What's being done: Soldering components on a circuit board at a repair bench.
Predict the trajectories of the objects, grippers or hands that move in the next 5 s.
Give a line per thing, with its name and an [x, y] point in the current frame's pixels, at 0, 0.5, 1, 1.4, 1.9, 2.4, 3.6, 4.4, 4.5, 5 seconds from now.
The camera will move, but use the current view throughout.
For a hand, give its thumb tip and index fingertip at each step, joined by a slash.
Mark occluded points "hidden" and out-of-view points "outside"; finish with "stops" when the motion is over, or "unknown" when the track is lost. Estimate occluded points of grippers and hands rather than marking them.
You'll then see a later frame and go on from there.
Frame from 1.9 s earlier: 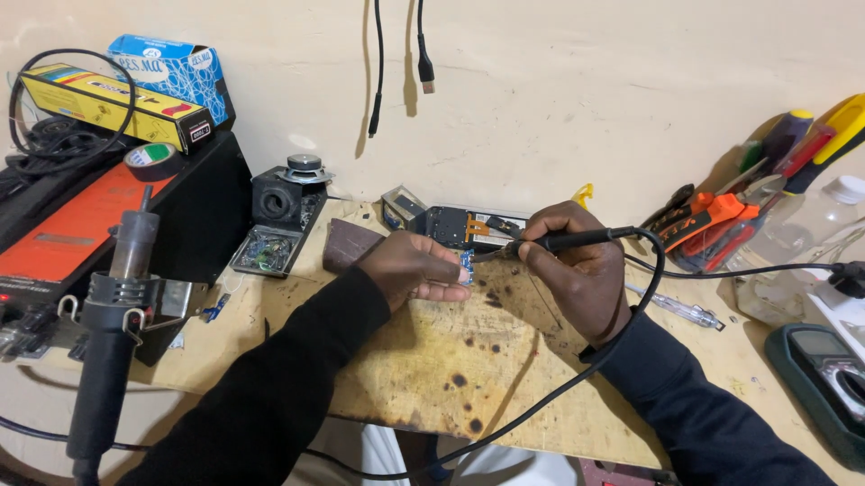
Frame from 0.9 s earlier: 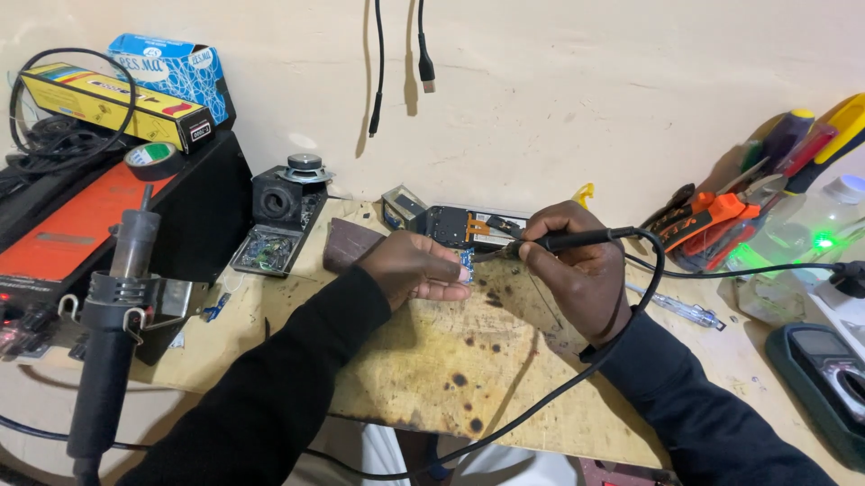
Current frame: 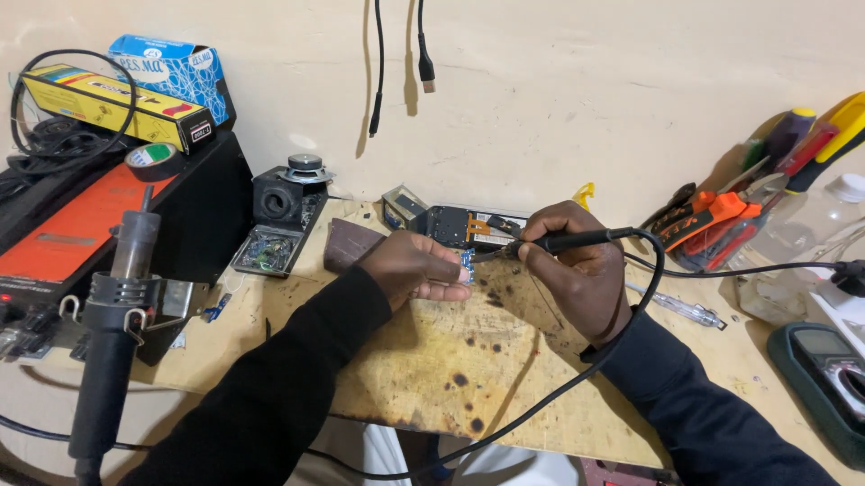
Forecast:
small blue circuit board: [466, 265] [466, 265] [467, 264] [468, 258] [465, 254] stops
right hand: [520, 244]/[530, 239] [520, 244]/[530, 239] [521, 244]/[529, 239] [536, 236]/[545, 232] [533, 236]/[544, 232] [536, 231]/[547, 229] [526, 243]/[532, 238] [521, 249]/[528, 242] stops

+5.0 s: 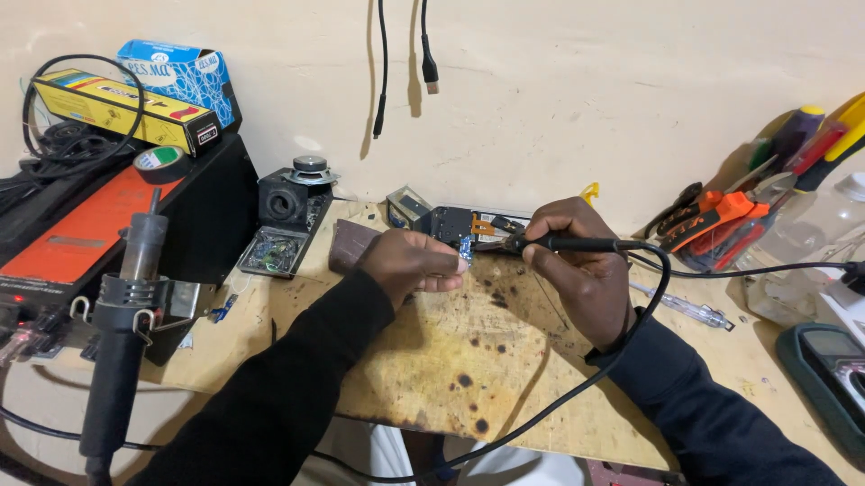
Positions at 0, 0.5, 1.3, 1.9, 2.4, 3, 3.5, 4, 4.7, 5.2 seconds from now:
black corded soldering iron: [558, 244] [558, 242] [558, 242] [558, 243] [558, 243] [558, 242] [560, 242] [570, 233] stops
left hand: [462, 269]/[461, 262] [460, 271]/[461, 263] [462, 269]/[461, 261] [461, 268]/[463, 259] [462, 268]/[462, 259] [462, 269]/[462, 258] [460, 267]/[459, 256] [464, 260]/[462, 249] [459, 256]/[456, 247] [457, 255]/[453, 241]
right hand: [523, 248]/[530, 240] [525, 246]/[529, 238] [523, 248]/[530, 241] [525, 246]/[532, 239] [526, 244]/[533, 237] [526, 247]/[534, 239] [525, 246]/[530, 239] [539, 236]/[547, 227] [540, 231]/[546, 227] [541, 229]/[547, 226]

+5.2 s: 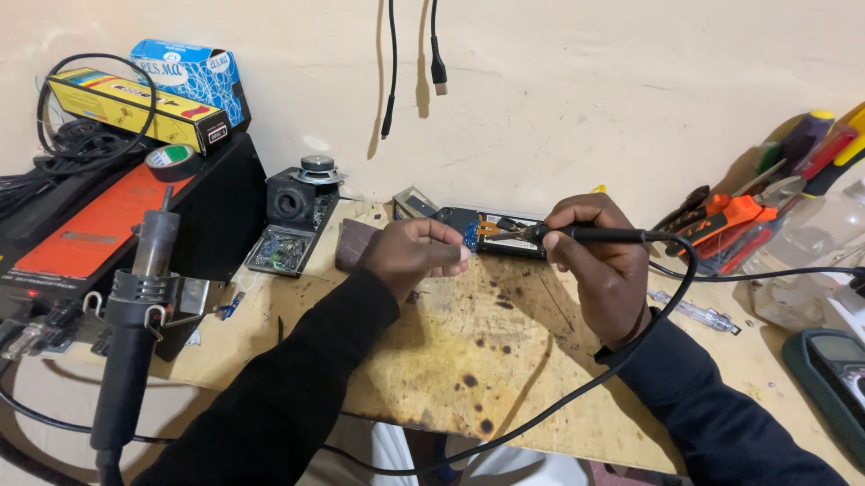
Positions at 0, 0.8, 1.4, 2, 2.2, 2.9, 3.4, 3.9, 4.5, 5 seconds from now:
small blue circuit board: [470, 239] [481, 244] [490, 248] [491, 250] [491, 248] [489, 245] [470, 233] [463, 249] [463, 256] [462, 257]
black corded soldering iron: [577, 234] [576, 233] [575, 235] [574, 236] [574, 235] [573, 236] [574, 234] [580, 237] [561, 244] [557, 245]
left hand: [464, 256]/[459, 242] [455, 243]/[459, 236] [466, 238]/[464, 251] [472, 243]/[468, 262] [470, 240]/[466, 258] [467, 236]/[463, 254] [455, 243]/[460, 229] [456, 259]/[451, 250] [454, 270]/[452, 259] [453, 269]/[452, 261]
right hand: [548, 231]/[553, 228] [548, 229]/[552, 227] [547, 231]/[553, 227] [545, 232]/[552, 228] [544, 234]/[552, 230] [543, 234]/[551, 230] [549, 229]/[553, 227] [549, 232]/[556, 230] [527, 244]/[534, 239] [529, 245]/[535, 239]

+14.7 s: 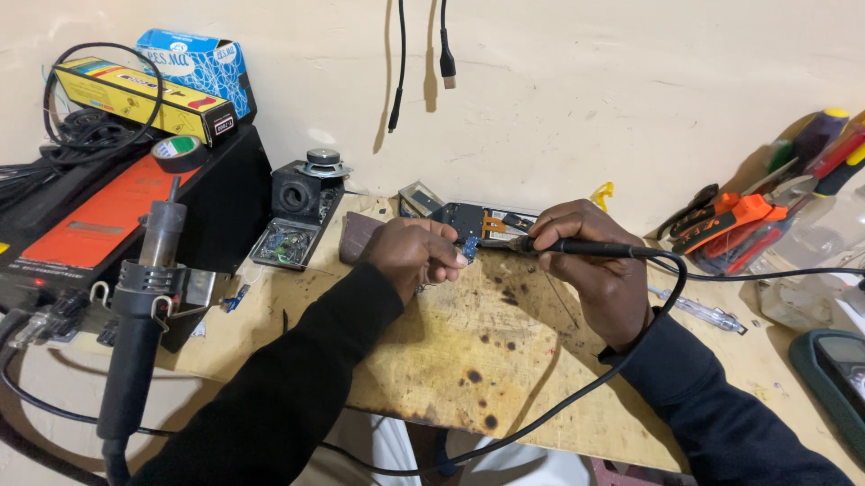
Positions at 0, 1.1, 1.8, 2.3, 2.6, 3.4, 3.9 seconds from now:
small blue circuit board: [469, 247] [473, 233] [477, 228] [477, 227] [475, 226] [482, 241] [499, 303]
black corded soldering iron: [569, 247] [568, 231] [569, 228] [568, 230] [573, 229] [575, 231] [592, 227]
left hand: [458, 262]/[455, 242] [463, 253]/[461, 227] [466, 251]/[468, 220] [465, 247]/[467, 223] [466, 245]/[465, 226] [468, 256]/[471, 240] [479, 302]/[491, 296]
right hand: [539, 253]/[538, 244] [542, 237]/[546, 219] [545, 233]/[552, 217] [543, 233]/[550, 221] [548, 234]/[556, 220] [548, 232]/[556, 223] [566, 219]/[577, 218]

